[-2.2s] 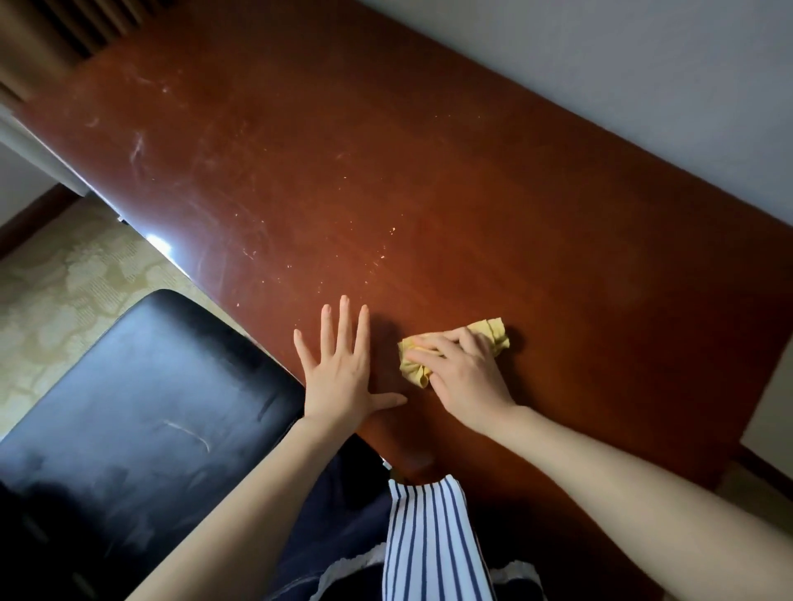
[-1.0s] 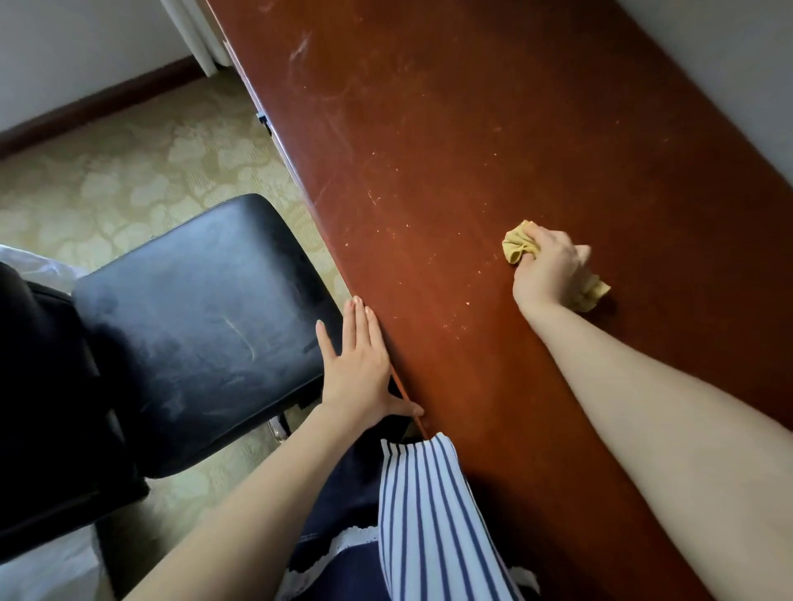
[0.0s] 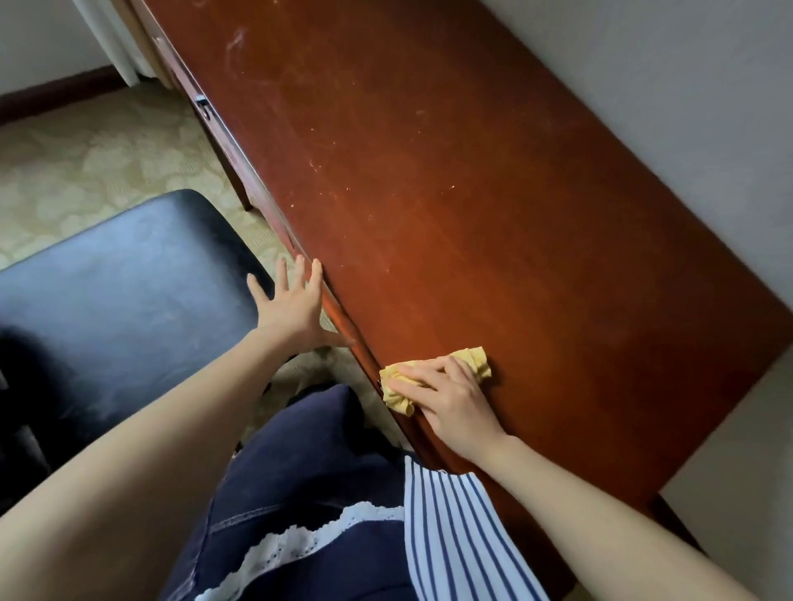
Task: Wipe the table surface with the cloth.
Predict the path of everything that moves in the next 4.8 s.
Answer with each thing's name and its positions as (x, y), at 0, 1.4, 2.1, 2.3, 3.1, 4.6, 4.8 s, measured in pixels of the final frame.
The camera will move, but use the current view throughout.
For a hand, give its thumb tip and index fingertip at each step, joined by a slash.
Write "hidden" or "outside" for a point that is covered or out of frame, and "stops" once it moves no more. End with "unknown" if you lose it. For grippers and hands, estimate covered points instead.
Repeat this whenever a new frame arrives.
yellow cloth: (432, 377) (374, 276) (498, 192) (474, 187) (379, 281) (389, 274) (413, 243)
left hand: (357, 338)/(315, 254) (339, 261)/(310, 184) (356, 278)/(316, 193) (357, 276)/(315, 192) (328, 265)/(323, 188) (331, 265)/(292, 182) (329, 267)/(293, 181)
right hand: (420, 396)/(391, 381) (364, 290)/(345, 259) (484, 182)/(487, 160) (461, 178)/(458, 158) (371, 294)/(346, 266) (392, 287)/(359, 265) (418, 257)/(389, 236)

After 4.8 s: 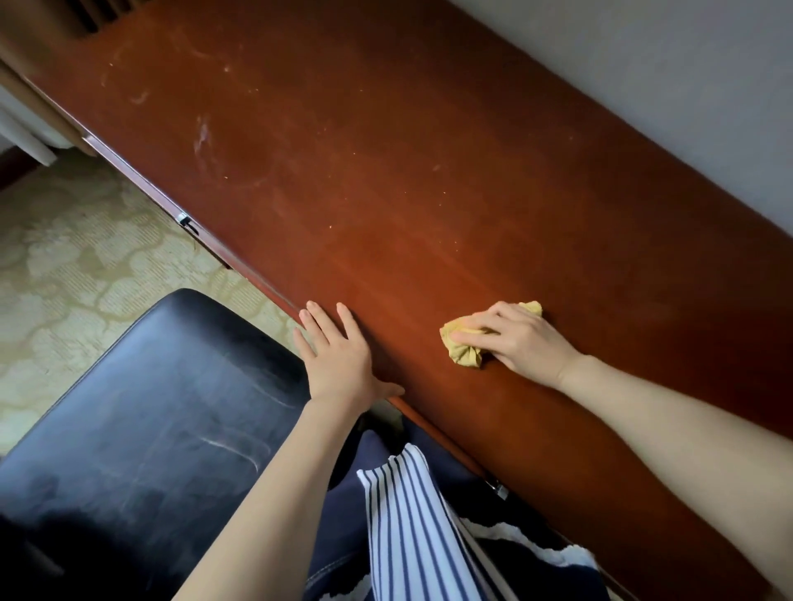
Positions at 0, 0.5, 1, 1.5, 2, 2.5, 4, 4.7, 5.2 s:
yellow cloth: (487, 333) (489, 243) (468, 350) (569, 393) (650, 263) (615, 256) (583, 150) (649, 187) (569, 122)
left hand: (406, 387)/(335, 301) (409, 386)/(333, 300) (405, 387)/(331, 299) (493, 366)/(470, 273) (541, 278)/(529, 222) (559, 236)/(547, 196) (564, 227)/(561, 184) stops
right hand: (494, 345)/(460, 333) (485, 230)/(464, 205) (460, 360)/(434, 343) (568, 409)/(540, 390) (641, 264)/(626, 239) (605, 252)/(595, 224) (573, 145)/(562, 121) (640, 191)/(631, 166) (558, 114)/(547, 89)

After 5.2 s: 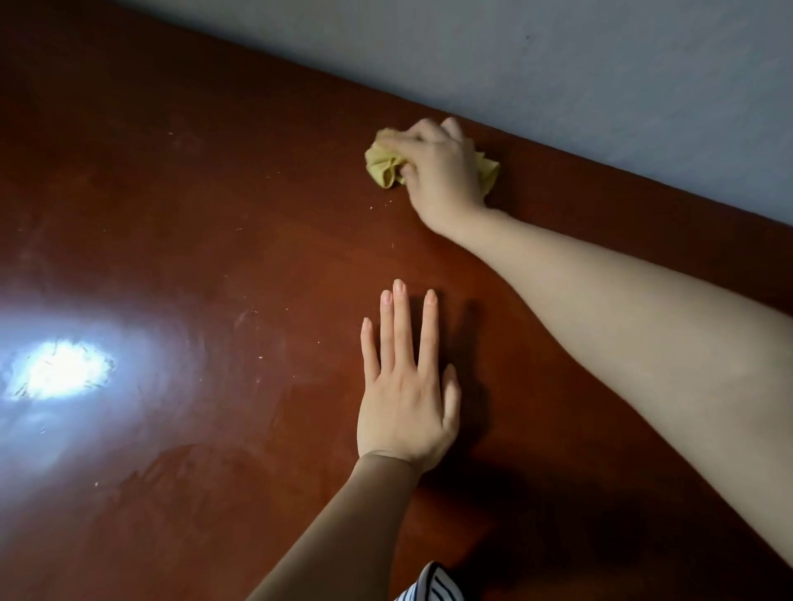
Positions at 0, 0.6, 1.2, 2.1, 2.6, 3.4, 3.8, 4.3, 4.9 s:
yellow cloth: (428, 164) (584, 309) (689, 220) (388, 374) (355, 318) (294, 338) (409, 375) (498, 176) (288, 146)
left hand: (447, 362)/(424, 290) (450, 356)/(428, 290) (454, 357)/(437, 295) (310, 424)/(286, 370) (303, 429)/(264, 376) (300, 431)/(249, 374) (284, 403)/(265, 348) (343, 289)/(324, 243) (342, 290)/(323, 243)
right hand: (407, 159)/(378, 128) (571, 317)/(545, 284) (671, 200)/(670, 164) (373, 388)/(331, 374) (357, 329)/(317, 327) (289, 349)/(239, 343) (424, 387)/(365, 394) (492, 181)/(464, 146) (266, 140)/(228, 126)

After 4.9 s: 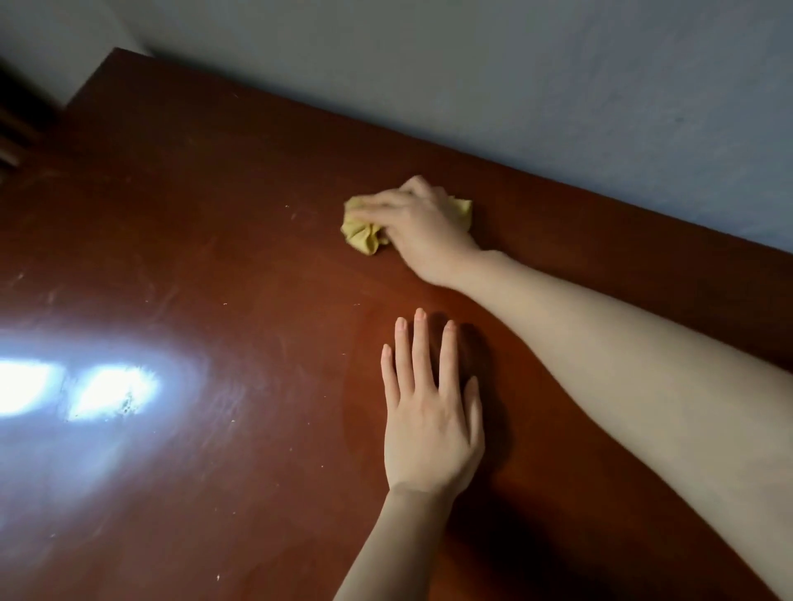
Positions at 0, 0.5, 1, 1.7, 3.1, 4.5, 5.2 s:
yellow cloth: (401, 219) (547, 266) (670, 252) (441, 469) outside outside (643, 572)
left hand: (466, 374)/(443, 323) (464, 373)/(443, 326) (492, 391)/(453, 316) outside outside outside/(604, 591) outside/(461, 500)
right hand: (382, 215)/(345, 201) (543, 276)/(508, 245) (655, 233)/(655, 193) (410, 472)/(392, 427) outside outside (607, 531)/(630, 493)

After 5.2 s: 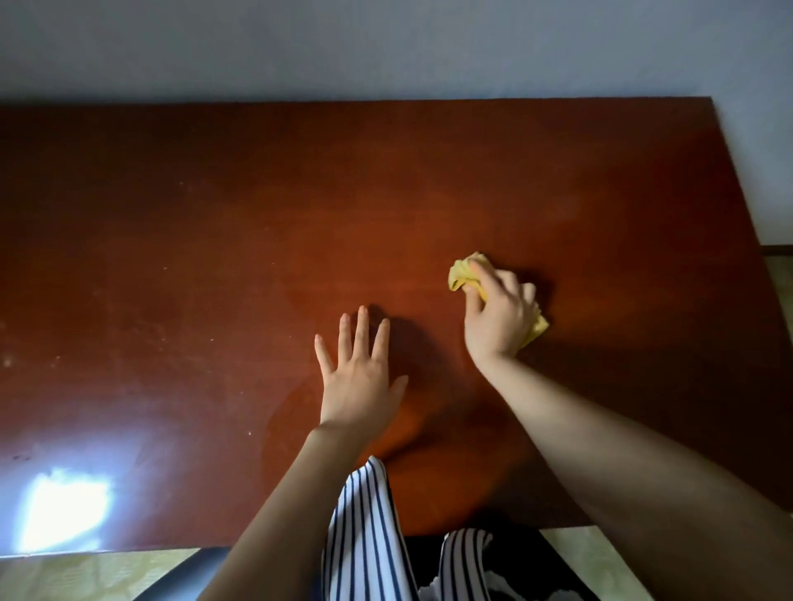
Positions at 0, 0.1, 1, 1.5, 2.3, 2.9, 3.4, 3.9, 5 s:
yellow cloth: (496, 297) (466, 317) (473, 412) (368, 309) (281, 383) (281, 394) (300, 231) (276, 327) (114, 472)
left hand: (404, 363)/(382, 308) (396, 365)/(373, 312) (353, 429)/(320, 380) (276, 338)/(256, 297) (190, 341)/(210, 293) (214, 358)/(237, 306) (195, 333)/(216, 292) (172, 354)/(201, 313) (85, 421)/(115, 436)
right hand: (471, 288)/(473, 260) (439, 314)/(437, 286) (469, 414)/(439, 416) (359, 321)/(336, 301) (264, 384)/(265, 363) (281, 397)/(253, 386) (292, 233)/(277, 208) (266, 329)/(257, 299) (113, 495)/(139, 481)

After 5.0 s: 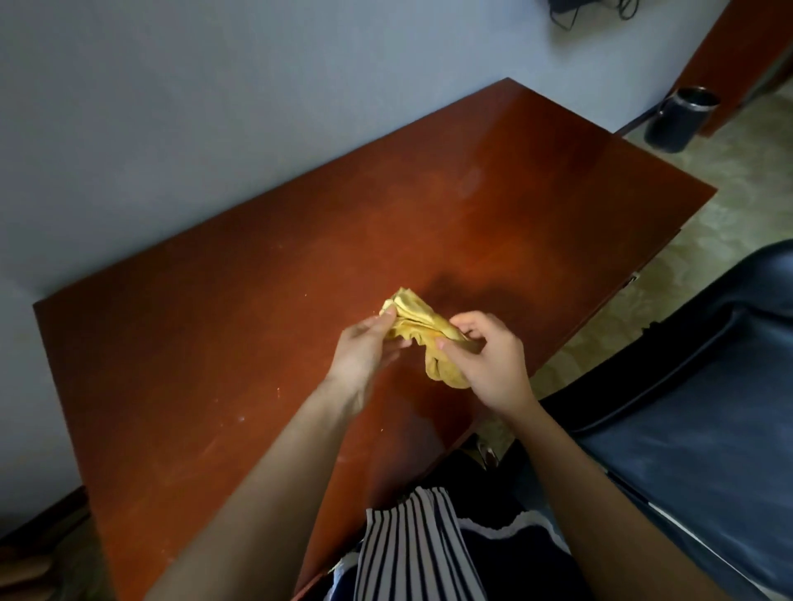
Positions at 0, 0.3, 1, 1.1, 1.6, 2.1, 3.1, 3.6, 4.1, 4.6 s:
yellow cloth: (428, 332) (400, 284) (412, 299) (433, 315) (465, 329) (461, 337) (417, 344) (526, 346) (509, 274) (382, 312)
left hand: (394, 310)/(408, 323) (399, 248)/(393, 274) (347, 277)/(355, 261) (344, 277)/(344, 254) (379, 338)/(384, 330) (388, 353)/(394, 347) (391, 399)/(371, 345) (435, 429)/(408, 341) (431, 404)/(409, 339) (363, 389)/(329, 339)
right hand: (438, 342)/(446, 324) (412, 269)/(416, 253) (456, 253)/(440, 259) (467, 256)/(456, 258) (444, 335)/(440, 334) (459, 337)/(459, 319) (401, 370)/(388, 355) (518, 366)/(510, 348) (494, 277)/(483, 262) (373, 329)/(349, 315)

